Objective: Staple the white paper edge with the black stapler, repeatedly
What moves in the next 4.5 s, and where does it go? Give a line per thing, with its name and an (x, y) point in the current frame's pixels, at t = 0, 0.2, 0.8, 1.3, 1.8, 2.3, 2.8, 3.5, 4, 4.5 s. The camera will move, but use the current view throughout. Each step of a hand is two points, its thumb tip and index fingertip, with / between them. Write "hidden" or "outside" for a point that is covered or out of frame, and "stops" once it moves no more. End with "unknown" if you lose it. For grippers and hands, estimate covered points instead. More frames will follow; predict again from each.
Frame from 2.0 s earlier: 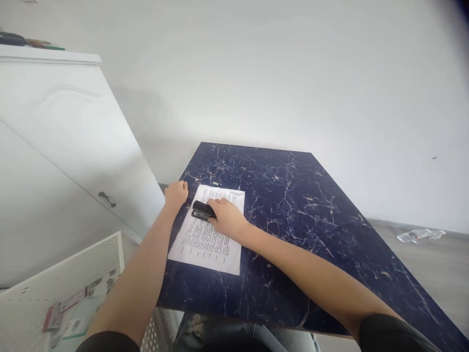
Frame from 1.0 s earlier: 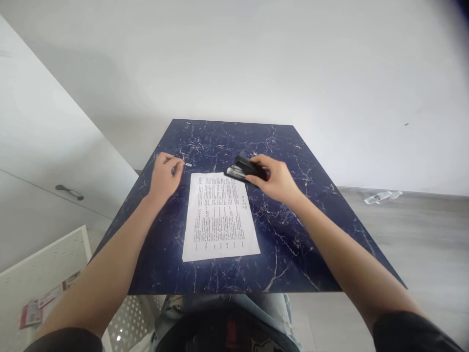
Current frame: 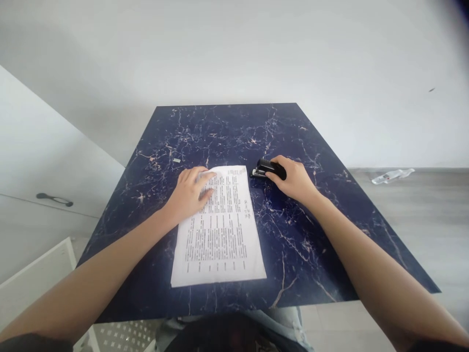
black stapler: (269, 170) (265, 173) (263, 174) (258, 174) (255, 173) (253, 173) stops
white printed paper sheets: (220, 223) (217, 229) stops
left hand: (210, 189)/(216, 175) (211, 191)/(218, 177) (209, 192)/(219, 181) (224, 205)/(232, 194) (246, 210)/(247, 194) (247, 214)/(250, 195) (246, 214)/(250, 193) stops
right hand: (269, 173)/(268, 166) (266, 175)/(264, 168) (264, 176)/(256, 168) (261, 171)/(253, 169) (259, 168)/(251, 165) (258, 169)/(249, 166) (257, 170)/(249, 166) stops

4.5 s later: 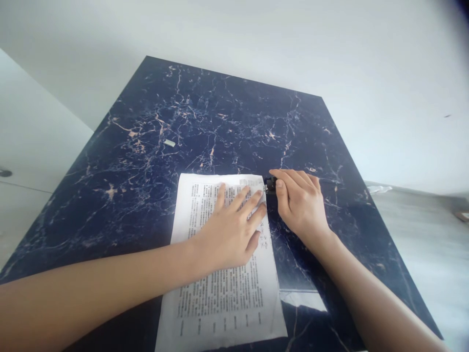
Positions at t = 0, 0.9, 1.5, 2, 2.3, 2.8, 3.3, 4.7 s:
black stapler: (272, 185) (271, 184) (271, 185) (269, 184) (266, 183) (276, 183) (281, 180) (283, 181)
right hand: (280, 183)/(267, 173) (280, 183)/(269, 174) (280, 183)/(268, 174) (276, 185)/(266, 174) (271, 187)/(262, 177) (287, 179)/(276, 181) (295, 176)/(285, 178) (298, 176)/(290, 181)

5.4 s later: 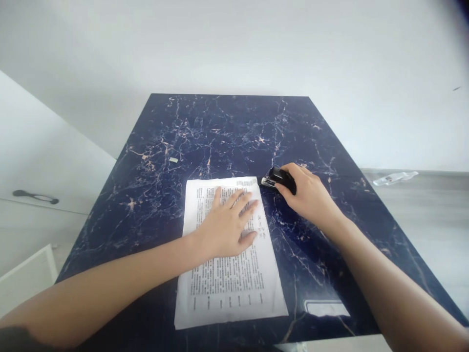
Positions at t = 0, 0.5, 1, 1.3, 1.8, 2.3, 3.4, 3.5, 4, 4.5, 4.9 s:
black stapler: (279, 181) (281, 179) (265, 184) (215, 225) (236, 211) (236, 212) (236, 222) (235, 224) (233, 227) (253, 225) (240, 230)
white printed paper sheets: (227, 246) (227, 246) (231, 253) (230, 254) (237, 239) (239, 241) (235, 241) stops
left hand: (257, 232)/(260, 205) (257, 233)/(260, 207) (231, 184)/(233, 185) (192, 172)/(192, 186) (203, 186)/(203, 198) (198, 173)/(215, 176) (199, 225)/(210, 220) (197, 226)/(206, 221) (194, 229)/(203, 219) (169, 175)/(186, 173) (182, 178)/(196, 176)
right hand: (280, 183)/(278, 176) (283, 180)/(278, 172) (270, 189)/(262, 172) (221, 231)/(210, 215) (267, 190)/(250, 185) (256, 206)/(240, 201) (253, 210)/(238, 203) (252, 211)/(238, 203) (242, 223)/(237, 209) (269, 212)/(259, 197) (263, 221)/(240, 212)

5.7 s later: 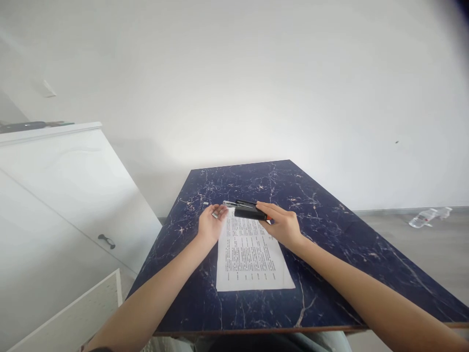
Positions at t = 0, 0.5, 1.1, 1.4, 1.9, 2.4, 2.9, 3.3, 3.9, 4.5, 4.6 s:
black stapler: (249, 210) (243, 233) (242, 235) (245, 236) (245, 236) (245, 236) (245, 236) (245, 236) (245, 236) (243, 235) (245, 231)
small silver staple strip: (206, 203) (206, 203) (206, 203) (206, 203) (206, 203) (205, 203) (204, 203) (204, 203) (207, 203) (215, 203) (214, 204)
small silver staple strip: (215, 215) (225, 218) (240, 222) (249, 225) (255, 227) (295, 199) stops
left hand: (214, 204)/(215, 206) (218, 202)/(218, 198) (239, 222)/(242, 217) (242, 232)/(246, 221) (251, 234)/(258, 225) (206, 201)/(205, 198) (205, 207)/(205, 205) (205, 205)/(205, 205) (207, 203)/(206, 198) (218, 203)/(216, 199) (218, 203)/(215, 198)
right hand: (262, 217)/(255, 208) (250, 240)/(248, 236) (251, 237)/(247, 224) (250, 232)/(247, 225) (254, 230)/(251, 226) (294, 195)/(298, 195) (298, 196)/(300, 195) (300, 195)/(303, 193) (265, 211)/(261, 207) (247, 238)/(241, 228) (249, 230)/(244, 222)

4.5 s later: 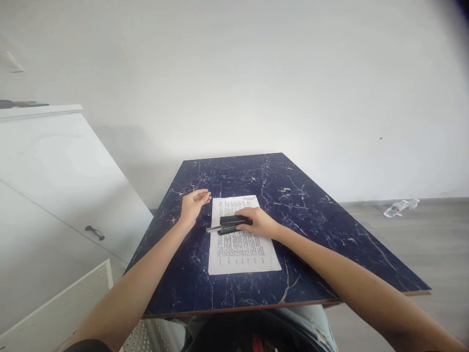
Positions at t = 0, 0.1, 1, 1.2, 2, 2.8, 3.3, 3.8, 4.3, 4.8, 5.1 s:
black stapler: (234, 224) (236, 220) (241, 211) (241, 210) (242, 211) (242, 211) (242, 211) (243, 211) (242, 211) (243, 211) (248, 212)
small silver staple strip: (207, 195) (206, 195) (218, 205) (222, 208) (226, 211) hidden hidden hidden hidden hidden hidden
left hand: (210, 194)/(208, 191) (210, 194)/(207, 189) (221, 209)/(218, 204) (225, 213)/(223, 208) (227, 215)/(229, 213) (224, 216)/(228, 208) (223, 211)/(223, 208) (226, 212)/(226, 210) (229, 211)/(227, 206) (229, 210)/(224, 206) (212, 200)/(210, 200)
right hand: (238, 227)/(232, 218) (240, 220)/(236, 212) (245, 212)/(242, 204) (245, 212)/(242, 204) (245, 213)/(242, 205) (245, 213)/(242, 205) (246, 213)/(242, 205) (246, 214)/(243, 205) (245, 215)/(243, 205) (245, 216)/(242, 205) (252, 217)/(249, 210)

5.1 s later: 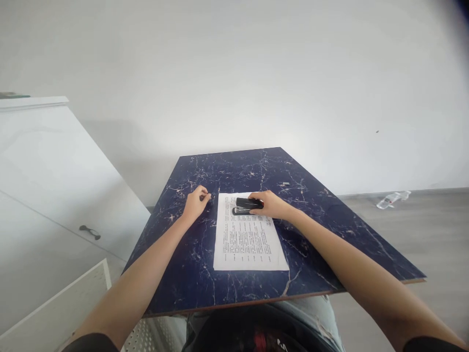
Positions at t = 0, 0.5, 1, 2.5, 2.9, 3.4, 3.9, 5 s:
black stapler: (248, 206) (290, 206) (299, 203) (299, 203) (298, 203) (298, 204) (284, 204) (200, 217)
white printed paper sheets: (248, 231) (301, 232) (305, 228) (305, 228) (305, 228) (305, 228) (287, 229) (194, 244)
left hand: (211, 195)/(209, 196) (211, 201)/(211, 202) (211, 202)/(213, 203) (210, 202)/(213, 203) (211, 202)/(213, 203) (210, 201)/(213, 203) (219, 200)/(222, 202) (279, 339)/(273, 338)
right hand: (252, 212)/(249, 205) (297, 212)/(291, 207) (309, 193)/(305, 191) (317, 193)/(305, 189) (312, 206)/(298, 202) (312, 206)/(298, 202) (297, 206)/(282, 201) (234, 192)/(230, 188)

